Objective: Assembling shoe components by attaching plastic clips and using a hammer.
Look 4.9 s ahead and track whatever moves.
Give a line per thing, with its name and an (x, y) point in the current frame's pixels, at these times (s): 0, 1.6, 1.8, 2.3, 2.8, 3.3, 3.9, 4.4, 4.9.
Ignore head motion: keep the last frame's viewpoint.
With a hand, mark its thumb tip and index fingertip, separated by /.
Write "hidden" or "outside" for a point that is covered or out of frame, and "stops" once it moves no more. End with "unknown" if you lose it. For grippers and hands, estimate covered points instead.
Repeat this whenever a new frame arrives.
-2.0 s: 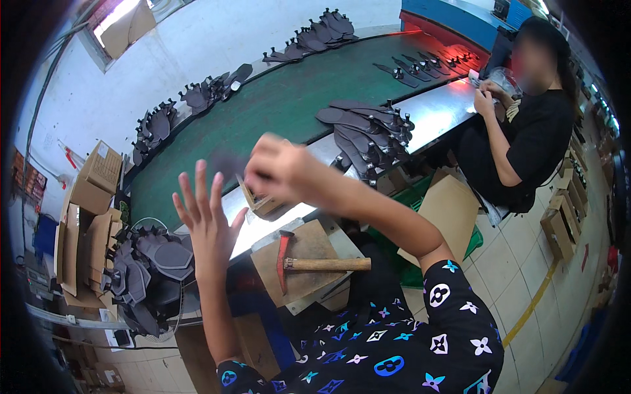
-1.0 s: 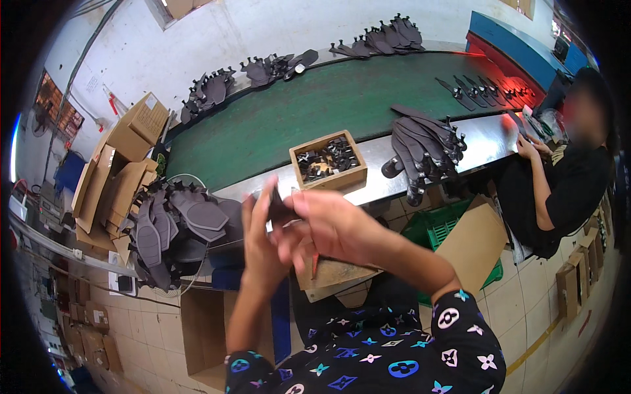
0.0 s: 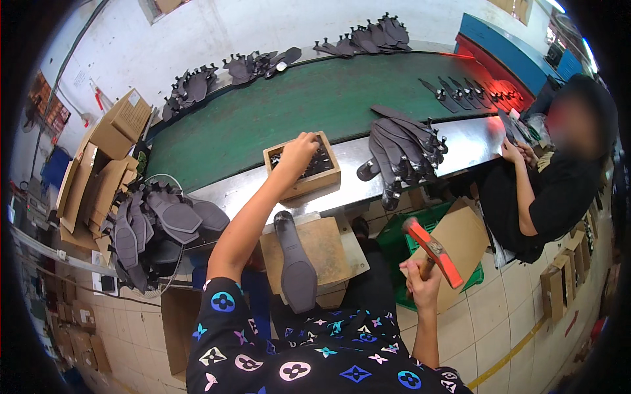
red hammer with wooden handle: (431, 258) (284, 226) (315, 226) (305, 239) (331, 224) (310, 268) stops
dark heeled shoe sole: (295, 262) (307, 277) (309, 277) (311, 278) (311, 295) (304, 366) (238, 290) (135, 183) (131, 191)
small black plastic clip: hidden hidden (297, 229) (297, 240) (298, 254) (321, 328) hidden hidden hidden
left hand: (311, 149)/(313, 146) (293, 237)/(290, 224) (295, 238)/(296, 226) (306, 242)/(269, 206) (302, 268)/(305, 257) (314, 344)/(326, 341) (209, 262)/(200, 255) (125, 206)/(107, 213) (275, 227)/(240, 198)
right hand: (408, 261)/(403, 265) (306, 234)/(300, 223) (323, 254)/(320, 235) (325, 261)/(318, 239) (339, 249)/(334, 227) (324, 336)/(311, 318) (329, 279)/(317, 244) (410, 149)/(420, 138) (293, 211)/(274, 196)

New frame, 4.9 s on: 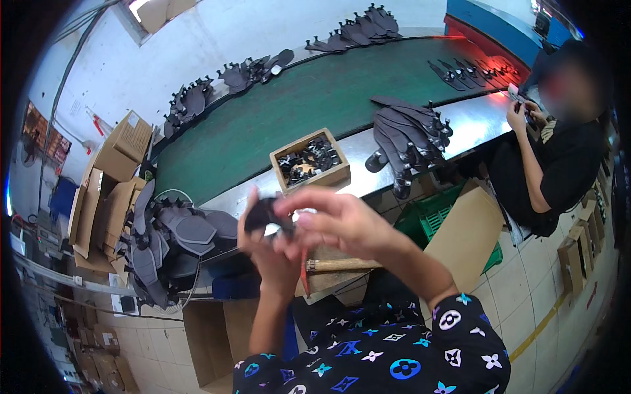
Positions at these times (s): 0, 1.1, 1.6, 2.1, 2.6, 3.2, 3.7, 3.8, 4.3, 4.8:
red hammer with wooden handle: (325, 266) (414, 245) (385, 222) (324, 203) (313, 230) (317, 220) (387, 242) (332, 242) (367, 218) (336, 268)
dark heeled shoe sole: (264, 215) (324, 278) (324, 278) (326, 269) (335, 276) (333, 275) (330, 275) (331, 276) (332, 288) (316, 358)
small black plastic clip: hidden hidden (333, 257) (315, 220) (317, 224) (318, 229) (317, 231) (317, 234) (319, 248) (351, 321)
left hand: (296, 225)/(259, 199) (322, 149)/(325, 144) (321, 260)/(322, 250) (315, 230)/(306, 218) (316, 240)/(310, 229) (315, 237)/(313, 226) (324, 243)/(298, 212) (325, 248)/(288, 209) (323, 261)/(322, 254) (342, 337)/(352, 336)
right hand: (313, 207)/(292, 195) (402, 254)/(402, 249) (348, 261)/(343, 239) (321, 226)/(322, 219) (328, 232)/(322, 223) (329, 238)/(322, 224) (354, 268)/(352, 244) (348, 265)/(343, 243) (360, 244)/(356, 226) (354, 329)/(338, 314)

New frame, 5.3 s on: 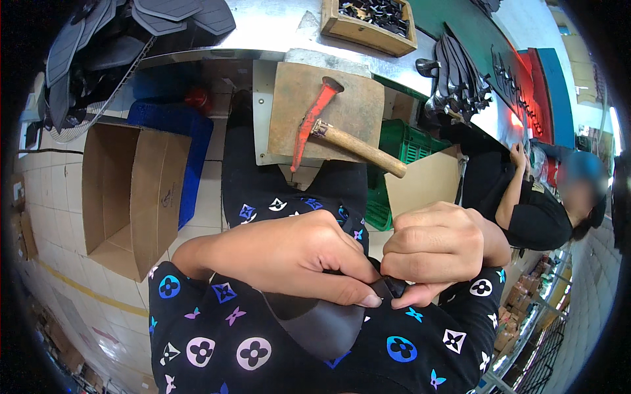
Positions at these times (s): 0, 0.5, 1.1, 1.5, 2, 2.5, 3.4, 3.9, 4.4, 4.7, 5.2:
red hammer with wooden handle: (337, 137) (337, 137) (337, 137) (337, 137) (335, 156) (418, 198) (466, 107) (380, 67) (379, 75) (392, 103) (468, 131)
dark heeled shoe sole: (323, 320) (322, 311) outside outside stops
dark heeled shoe sole: hidden hidden hidden (489, 51) (334, 82) (341, 116) (341, 116) (325, 144) stops
small black plastic clip: hidden hidden hidden hidden hidden hidden (411, 78) (347, 76) (348, 78) (345, 79) (341, 81)
left hand: (369, 305)/(357, 295) (362, 298)/(365, 291) outside/(187, 2) (319, 45)/outside (312, 36)/outside (348, 13)/(346, 8) (377, 69)/(366, 49) (345, 90)/(340, 73) (340, 88)/(342, 74) (340, 91)/(342, 76) (341, 105)/(324, 29)
right hand: (390, 305)/(387, 263) (397, 283)/(387, 254) (491, 91)/(498, 94) (490, 54)/(486, 58) (359, 180)/(370, 158) (393, 196)/(392, 192) (420, 93)/(422, 79) (362, 83)/(359, 72) (373, 92)/(379, 81) (384, 123)/(391, 111) (419, 137)/(431, 115)

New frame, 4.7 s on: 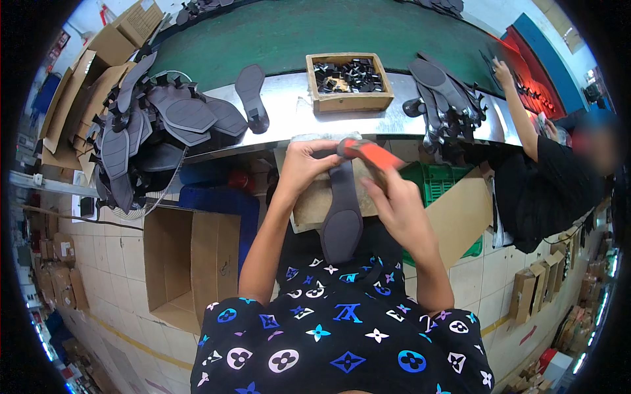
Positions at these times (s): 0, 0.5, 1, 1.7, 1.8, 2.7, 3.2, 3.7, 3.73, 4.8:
red hammer with wooden handle: (373, 161) (436, 161) (366, 153) (363, 185) (363, 185) (363, 185) (363, 185) (363, 185) (363, 185) (414, 214)
dark heeled shoe sole: (343, 211) (342, 208) (348, 266) (359, 310) (362, 309) (359, 327) (364, 312) (288, 163) (267, 148) (251, 95)
dark heeled shoe sole: hidden hidden hidden hidden hidden hidden hidden (449, 85) (448, 83) (349, 195)
small black plastic clip: (341, 149) (340, 151) (357, 207) (381, 254) (384, 253) (391, 274) (372, 256) hidden hidden hidden
left hand: (341, 159)/(340, 146) (346, 171)/(312, 112) (355, 223)/(358, 216) (382, 268)/(389, 287) (384, 268)/(389, 288) (388, 286)/(395, 308) (374, 267)/(390, 282) (283, 150)/(284, 130) (265, 131)/(264, 114) (336, 170)/(312, 147)
right hand: (370, 180)/(376, 167) (394, 184)/(400, 161) (377, 174)/(376, 157) (412, 242)/(363, 256) (414, 243)/(367, 258) (403, 282)/(371, 262) (377, 262)/(353, 246) (445, 125)/(449, 119) (455, 116)/(462, 112) (413, 229)/(421, 232)

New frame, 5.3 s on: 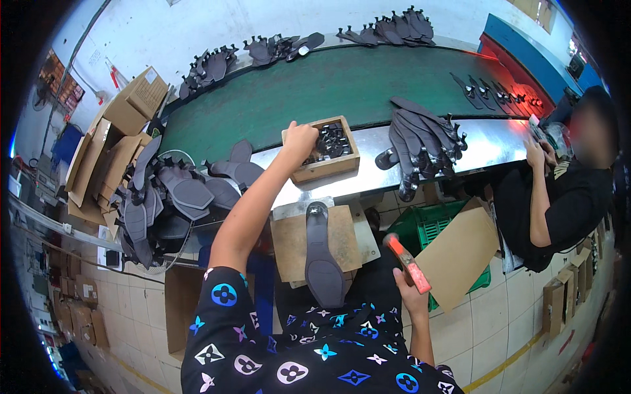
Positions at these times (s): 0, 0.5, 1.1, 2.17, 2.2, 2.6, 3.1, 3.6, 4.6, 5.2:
red hammer with wooden handle: (408, 266) (393, 207) (378, 214) (314, 214) (315, 213) (325, 223) (419, 232) (322, 226) (321, 245) (321, 245)
dark heeled shoe sole: (321, 256) (321, 256) (321, 256) (333, 268) (333, 269) (331, 267) (328, 263) (331, 309) (325, 379) (326, 382)
small black plastic clip: hidden (339, 232) (330, 242) hidden hidden hidden (315, 218) (327, 274) (341, 358) (339, 344)
left hand: (308, 145)/(305, 139) (322, 237)/(331, 238) (323, 252)/(319, 244) (318, 224)/(312, 214) (317, 224)/(313, 212) (317, 225)/(316, 212) (319, 235)/(301, 195) (322, 288)/(329, 277) (323, 367)/(341, 367) (324, 355)/(327, 354)
right hand: (396, 271)/(402, 280) (355, 235)/(348, 220) (336, 250)/(337, 241) (324, 224)/(324, 211) (323, 224)/(324, 210) (338, 248)/(336, 223) (364, 259)/(362, 236) (342, 244)/(332, 224) (341, 362)/(335, 343) (343, 352)/(334, 328)

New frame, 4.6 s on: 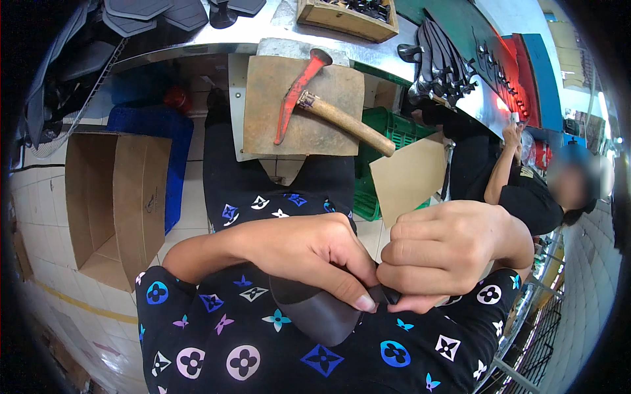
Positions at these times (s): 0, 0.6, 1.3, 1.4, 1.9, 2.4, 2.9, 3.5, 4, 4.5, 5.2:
red hammer with wooden handle: (325, 110) (325, 110) (325, 110) (325, 110) (325, 110) (325, 110) (325, 110) (325, 110) (325, 110) (336, 124) (416, 154)
dark heeled shoe sole: outside outside outside outside outside outside outside (397, 175) (403, 175) (429, 188) (429, 188)
dark heeled shoe sole: (320, 310) (325, 316) (338, 282) (340, 277) (409, 186) (404, 175) (451, 195) (425, 184) stops
dark heeled shoe sole: hidden hidden hidden hidden hidden hidden hidden (450, 51) (469, 43) (408, 35) (298, 113)
small black plastic clip: (389, 294) (389, 273) (372, 217) (372, 212) (450, 162) hidden hidden hidden hidden hidden hidden
left hand: (366, 309)/(372, 302) (370, 292)/(352, 284) (372, 238)/(381, 248) (372, 237)/(378, 250) (386, 121)/(393, 83) outside unknown
right hand: (390, 299)/(387, 273) (393, 284)/(386, 248) (409, 219)/(343, 217) (406, 214)/(341, 211) (415, 203)/(412, 185) (402, 176)/(408, 179) (428, 188)/(434, 182) (409, 165)/(412, 166) (398, 173)/(406, 174) (335, 141)/(353, 121) (399, 163)/(409, 148)

